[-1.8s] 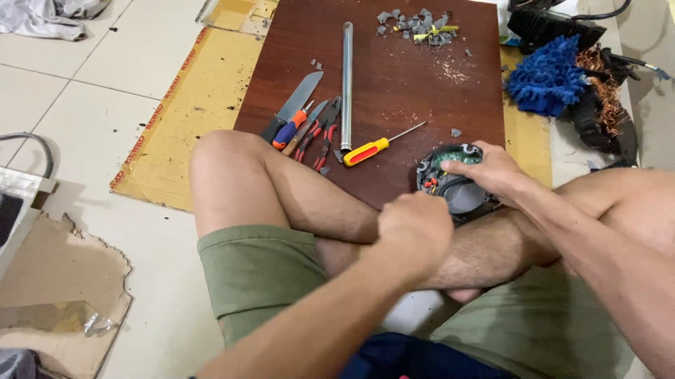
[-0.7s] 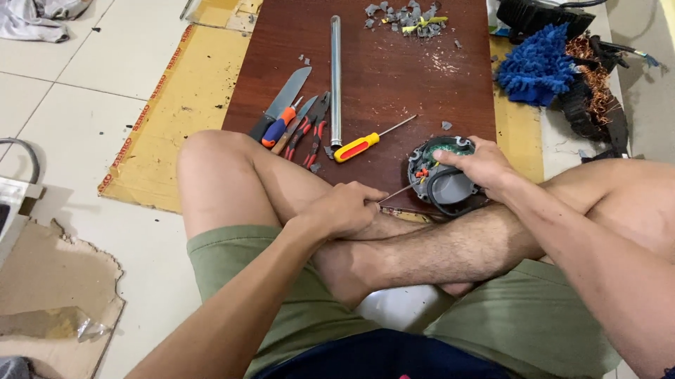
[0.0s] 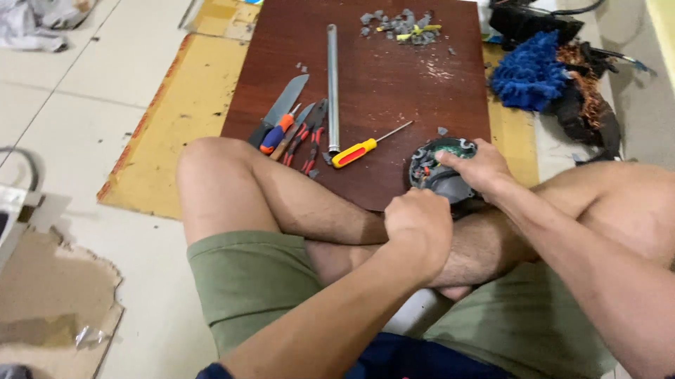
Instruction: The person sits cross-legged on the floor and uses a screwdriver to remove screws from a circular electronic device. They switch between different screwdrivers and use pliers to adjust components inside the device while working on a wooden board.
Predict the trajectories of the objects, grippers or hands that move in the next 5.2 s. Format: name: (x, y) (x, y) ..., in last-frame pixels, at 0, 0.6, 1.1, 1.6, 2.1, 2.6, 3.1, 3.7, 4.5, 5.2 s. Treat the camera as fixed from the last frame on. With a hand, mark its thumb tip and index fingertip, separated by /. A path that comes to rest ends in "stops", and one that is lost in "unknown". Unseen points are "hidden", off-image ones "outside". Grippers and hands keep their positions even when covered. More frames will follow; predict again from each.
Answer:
round electronic device with green circuit board: (445, 174) (451, 180) (443, 179) (446, 188) stops
blue-handled flat screwdriver: (385, 204) (388, 204) (378, 193) stops
left hand: (428, 225)/(425, 215) (386, 227)/(389, 203) (376, 197)/(378, 192) (371, 200)/(374, 197) (370, 200)/(374, 196) (371, 202)/(375, 197) stops
right hand: (435, 157)/(464, 150) (445, 156)/(477, 148) (410, 181)/(428, 165) (428, 197)/(426, 187) (425, 140)/(430, 143) (416, 196)/(410, 199) (423, 209)/(434, 196) (437, 215)/(432, 208) (452, 199)/(423, 199) (443, 206)/(433, 193)

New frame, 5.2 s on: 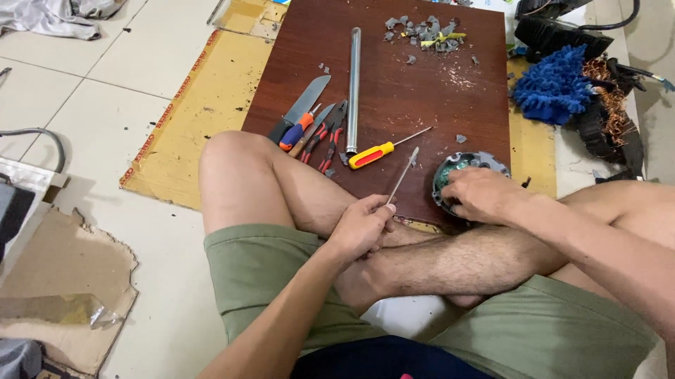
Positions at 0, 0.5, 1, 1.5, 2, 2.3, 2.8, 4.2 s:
blue-handled flat screwdriver: (391, 200) (394, 203) (390, 176) (389, 155) (385, 174) stops
red and black pliers: (328, 135) (328, 135) (328, 135) (328, 135) (328, 135) (332, 131) (352, 125) (424, 184)
left hand: (387, 209)/(392, 204) (390, 212)/(397, 207) (387, 192)/(388, 181) (371, 177)/(381, 163) (325, 148)/(314, 132) (328, 153)/(313, 135) (344, 145)/(332, 129) (426, 179)/(411, 164)
right hand: (459, 211)/(449, 199) (486, 119)/(490, 92) (495, 155)/(503, 150) (457, 178)/(495, 148) (457, 180)/(496, 157) (460, 176)/(482, 134) (448, 191)/(463, 166) (465, 164)/(467, 150)

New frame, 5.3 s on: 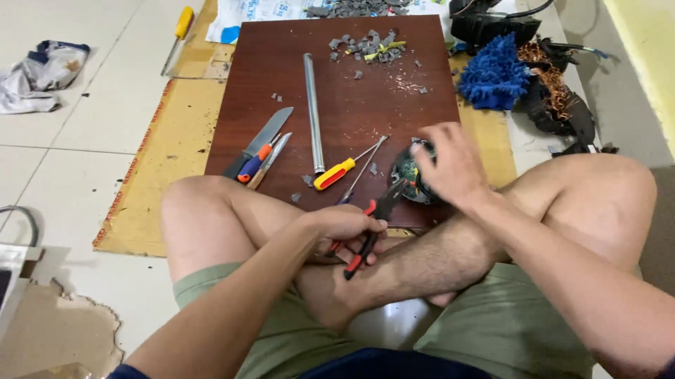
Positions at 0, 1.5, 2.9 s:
red and black pliers: (371, 223) (342, 187) (385, 199)
left hand: (383, 224)/(379, 233) (350, 192)/(351, 200) (380, 220)/(368, 224)
right hand: (420, 149)/(423, 132) (527, 55)/(536, 64) (422, 151)/(426, 151)

